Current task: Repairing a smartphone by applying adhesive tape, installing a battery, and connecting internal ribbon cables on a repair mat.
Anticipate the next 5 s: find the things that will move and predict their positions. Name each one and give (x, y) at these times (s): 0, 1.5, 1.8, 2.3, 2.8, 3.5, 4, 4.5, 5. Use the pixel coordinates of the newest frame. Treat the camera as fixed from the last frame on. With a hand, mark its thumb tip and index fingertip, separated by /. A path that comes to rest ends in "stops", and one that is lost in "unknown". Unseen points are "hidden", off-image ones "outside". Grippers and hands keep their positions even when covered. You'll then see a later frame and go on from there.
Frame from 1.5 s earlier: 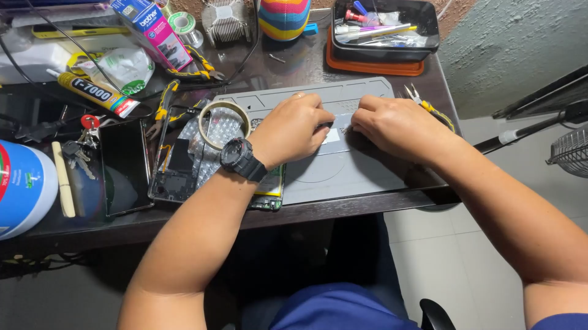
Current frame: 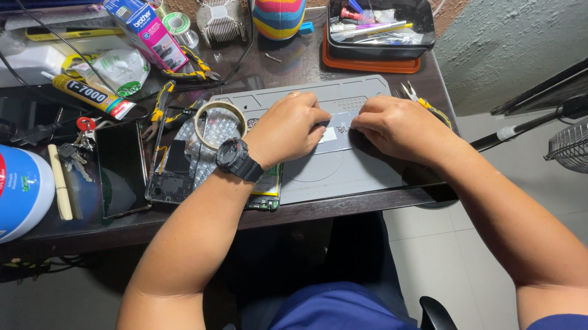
left hand: (321, 127)/(326, 119) (321, 128)/(326, 119) (322, 128)/(326, 118) (322, 128)/(327, 118) (323, 131)/(331, 128) (324, 134)/(332, 131) (324, 131)/(332, 130) (319, 123)/(328, 123) (307, 64)/(276, 88)
right hand: (363, 129)/(365, 131) (361, 123)/(360, 126) (363, 131)/(361, 133) (358, 131)/(357, 135) (366, 125)/(363, 126) (364, 125)/(359, 126) (362, 124)/(356, 125) (363, 118)/(357, 118) (366, 119)/(370, 123)

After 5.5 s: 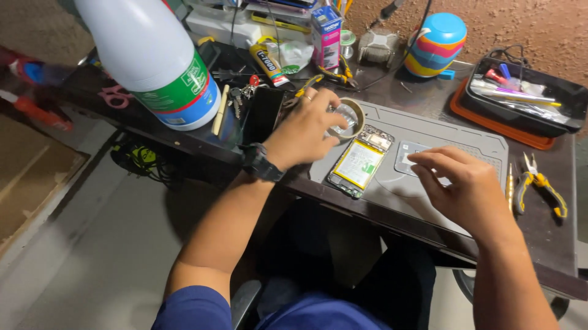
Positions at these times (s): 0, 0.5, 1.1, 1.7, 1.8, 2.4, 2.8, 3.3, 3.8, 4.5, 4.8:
roll of masking tape: (344, 118) (355, 111) (360, 150) (351, 163) (351, 162) (353, 164) (349, 167) (346, 166) (343, 171) stops
left hand: (337, 139)/(344, 130) (341, 136)/(352, 120) (339, 135)/(358, 134) (350, 120)/(366, 137) (352, 123)/(365, 140) (365, 123)/(373, 145) (361, 128)/(371, 149) (359, 128)/(368, 149) (360, 135)/(368, 155) (357, 137)/(366, 153) (362, 138)/(372, 153)
right hand: (416, 168)/(410, 163) (408, 148)/(403, 141) (393, 148)/(389, 139) (389, 161)/(382, 162) (389, 164)/(382, 163) (394, 163)/(385, 167) (390, 163)/(381, 168) (384, 167)/(378, 171) (381, 173)/(378, 177) (384, 168)/(382, 172) (380, 171)/(376, 174)

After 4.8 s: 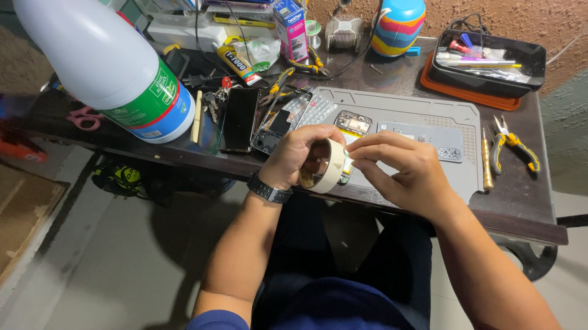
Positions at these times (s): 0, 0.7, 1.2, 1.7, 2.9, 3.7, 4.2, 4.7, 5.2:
roll of masking tape: (322, 166) (324, 165) (327, 164) (326, 162) (328, 163) (335, 175) (349, 190) (359, 193) (364, 191)
short strip of masking tape: hidden hidden hidden hidden hidden (356, 160) (371, 144) (384, 146) (388, 151)
left hand: (337, 127)/(349, 141) (337, 130)/(346, 140) (338, 131)/(345, 142) (336, 128)/(343, 139) (341, 127)/(352, 139) (350, 141)/(355, 154) (352, 138)/(369, 174) (359, 161)/(380, 161) (382, 171)/(383, 168)
right hand: (356, 157)/(353, 161) (354, 163)/(350, 166) (361, 161)/(357, 164) (357, 157)/(355, 162) (353, 157)/(353, 155) (368, 149)/(368, 158) (393, 122)/(387, 133) (398, 126)/(393, 128) (426, 104)/(418, 101)

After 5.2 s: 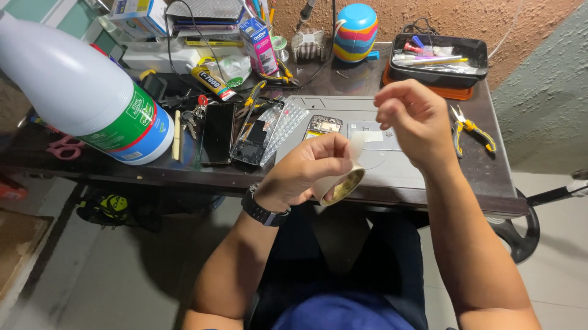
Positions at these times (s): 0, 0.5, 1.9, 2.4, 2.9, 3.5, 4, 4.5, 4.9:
roll of masking tape: (339, 185) (340, 171) (348, 156) (338, 163) (340, 162) (343, 155) (333, 152) (332, 152) (341, 141)
short strip of masking tape: (356, 145) (355, 148) (376, 124) (355, 128) (352, 123) (357, 116) (343, 111) stops
silver craft knife: (432, 60) (432, 60) (432, 60) hidden hidden hidden hidden hidden (417, 88)
left hand: (353, 164)/(354, 162) (345, 145)/(353, 142) (370, 150)/(383, 147) (352, 145)/(362, 126) (352, 140)/(360, 117) (357, 134)/(365, 114) (344, 130)/(351, 109) (344, 130)/(351, 109) (346, 128)/(354, 103)
right hand: (385, 99)/(379, 98) (355, 144)/(349, 128) (383, 118)/(379, 98) (443, 56)/(440, 46) (415, 64)/(411, 58) (439, 44)/(440, 42) (421, 56)/(419, 59) (443, 50)/(446, 57) (421, 94)/(409, 90)

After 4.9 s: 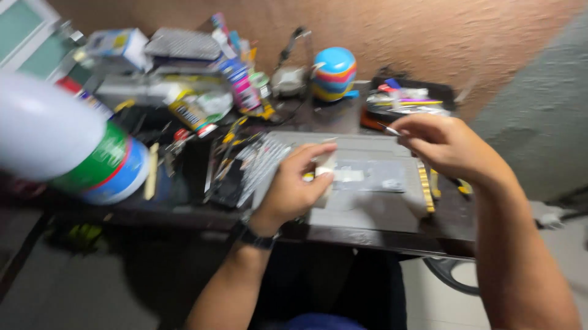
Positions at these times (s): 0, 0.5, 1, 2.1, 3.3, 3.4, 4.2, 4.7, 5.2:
roll of masking tape: (322, 183) (306, 188) (311, 181) (315, 187) (326, 127) (328, 121) stops
short strip of masking tape: (327, 158) (325, 162) (323, 164) hidden (321, 101) (334, 107) (345, 126) (376, 155) (376, 157)
silver craft knife: (397, 133) (352, 175) (337, 180) (326, 176) (397, 139) (404, 136) (367, 129) (380, 130) (399, 132)
left hand: (327, 173)/(336, 148) (329, 180)/(337, 153) (321, 179)/(336, 148) (322, 181)/(341, 151) (312, 132)/(340, 102) (317, 130)/(352, 106) (331, 141)/(355, 99) (354, 178)/(386, 119) (374, 173)/(392, 123)
right hand: (400, 140)/(389, 136) (361, 179)/(351, 171) (348, 186)/(338, 175) (344, 186)/(337, 180) (408, 151)/(404, 141) (413, 144)/(410, 138) (377, 128)/(376, 130) (377, 153)/(372, 137) (385, 154)/(384, 149)

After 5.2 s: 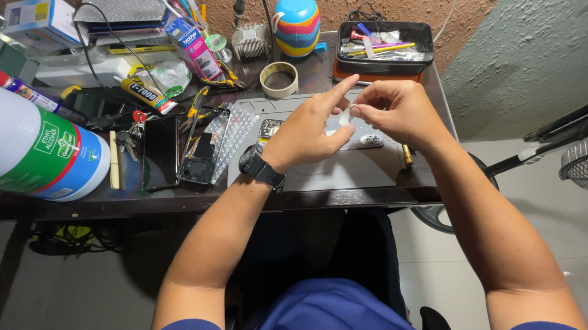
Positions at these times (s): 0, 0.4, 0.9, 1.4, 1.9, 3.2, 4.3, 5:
short strip of masking tape: (346, 116) (348, 114) (352, 120) (351, 126) (350, 129) stops
left hand: (346, 132)/(359, 75) (342, 117)/(346, 98) (345, 118)/(347, 114) (343, 123)/(345, 123) (341, 125)/(344, 127) (341, 124)/(341, 126) (338, 125)/(339, 125) (358, 157)/(340, 124)
right hand: (357, 111)/(355, 106) (361, 113)/(359, 109) (362, 118)/(362, 115) (364, 121)/(362, 115) (362, 123)/(361, 119) (358, 126)/(358, 122) (372, 145)/(355, 130) (370, 148)/(354, 126)

